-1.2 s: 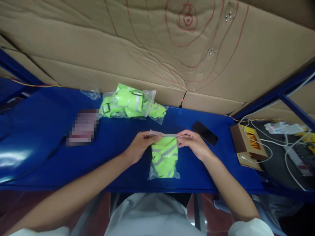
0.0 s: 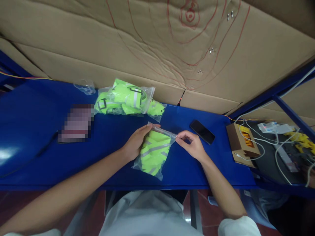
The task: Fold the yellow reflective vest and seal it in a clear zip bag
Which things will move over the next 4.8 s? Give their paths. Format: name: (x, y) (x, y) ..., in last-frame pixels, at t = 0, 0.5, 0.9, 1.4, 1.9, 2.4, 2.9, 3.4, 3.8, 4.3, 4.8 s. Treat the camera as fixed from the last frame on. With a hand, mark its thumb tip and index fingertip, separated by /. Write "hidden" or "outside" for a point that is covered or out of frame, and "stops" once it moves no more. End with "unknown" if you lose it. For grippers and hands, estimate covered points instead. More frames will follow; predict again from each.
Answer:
zip bag with yellow reflective vest: (155, 151) (154, 152) (155, 153) (156, 156) (156, 160) (156, 160) (156, 160) (157, 162) (157, 162) (157, 152) (152, 158)
left hand: (155, 125)/(159, 127) (164, 137)/(160, 124) (164, 138)/(162, 126) (165, 140)/(163, 129) (164, 136)/(164, 139) (161, 132)/(167, 138) (163, 135)/(165, 140) (166, 139)/(165, 141) (161, 135)/(163, 143) (160, 129)/(161, 126) (162, 135)/(160, 135)
right hand: (176, 139)/(176, 139) (174, 139)/(175, 140) (173, 139)/(176, 142) (172, 140)/(174, 144) (170, 141)/(174, 145) (169, 141)/(172, 144) (169, 142)/(170, 143) (169, 142)/(170, 144) (169, 142)/(169, 144) (174, 137)/(175, 140) (170, 141)/(171, 143)

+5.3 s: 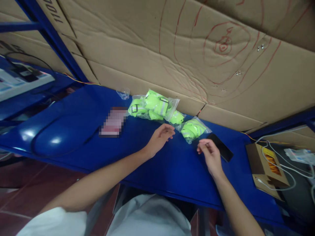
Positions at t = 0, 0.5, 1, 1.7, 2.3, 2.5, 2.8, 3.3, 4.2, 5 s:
zip bag with yellow reflective vest: (159, 105) (159, 105) (160, 105) (171, 118) (173, 160) (176, 155) (177, 154) (179, 151) (177, 152) (176, 157)
left hand: (174, 131)/(173, 130) (174, 134)/(175, 134) (171, 122)/(175, 108) (171, 130)/(179, 121) (182, 134)/(185, 142) (183, 137)/(182, 140) (183, 136)/(183, 137) (179, 129)/(181, 134) (179, 128)/(181, 130) (182, 138)/(182, 135)
right hand: (200, 143)/(199, 142) (184, 153)/(186, 136) (178, 147)/(175, 142) (188, 143)/(186, 141) (193, 144)/(189, 143) (194, 139)/(189, 140) (191, 139)/(188, 141) (194, 137)/(192, 140) (196, 137)/(193, 141) (188, 144)/(188, 147)

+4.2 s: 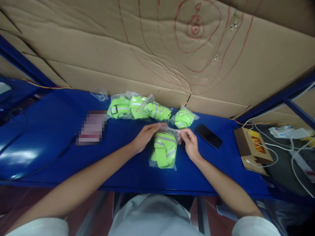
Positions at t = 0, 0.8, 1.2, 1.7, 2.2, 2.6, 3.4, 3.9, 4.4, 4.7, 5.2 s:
zip bag with yellow reflective vest: (165, 148) (164, 154) (162, 152) (160, 146) (161, 147) (155, 146) stops
left hand: (162, 124)/(167, 125) (168, 133)/(168, 131) (168, 137)/(167, 137) (173, 150)/(178, 140) (171, 155)/(176, 151) (173, 152)/(163, 150) (169, 147)/(166, 148) (172, 148)/(165, 147) (171, 152)/(170, 151) (171, 153)/(170, 152) (170, 154)/(171, 150)
right hand: (182, 131)/(180, 135) (175, 139)/(176, 142) (177, 135)/(177, 138) (175, 141)/(174, 139) (177, 138)/(178, 139) (170, 144)/(171, 147) (169, 140)/(170, 143) (172, 139)/(171, 142) (173, 142)/(173, 137) (175, 138)/(175, 136) (173, 143)/(174, 140)

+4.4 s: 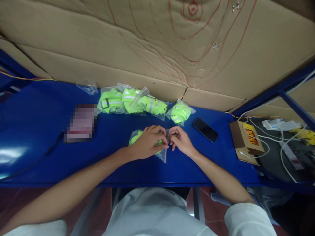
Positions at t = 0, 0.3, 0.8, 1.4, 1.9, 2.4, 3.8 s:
zip bag with yellow reflective vest: (148, 142) (148, 141) (148, 143) (148, 143) (143, 146) (141, 147) (145, 144)
left hand: (168, 147)/(166, 146) (167, 148)/(167, 147) (166, 149)/(167, 146) (166, 150)/(167, 146) (168, 145)/(161, 147) (160, 142)/(160, 144) (163, 136)/(165, 127)

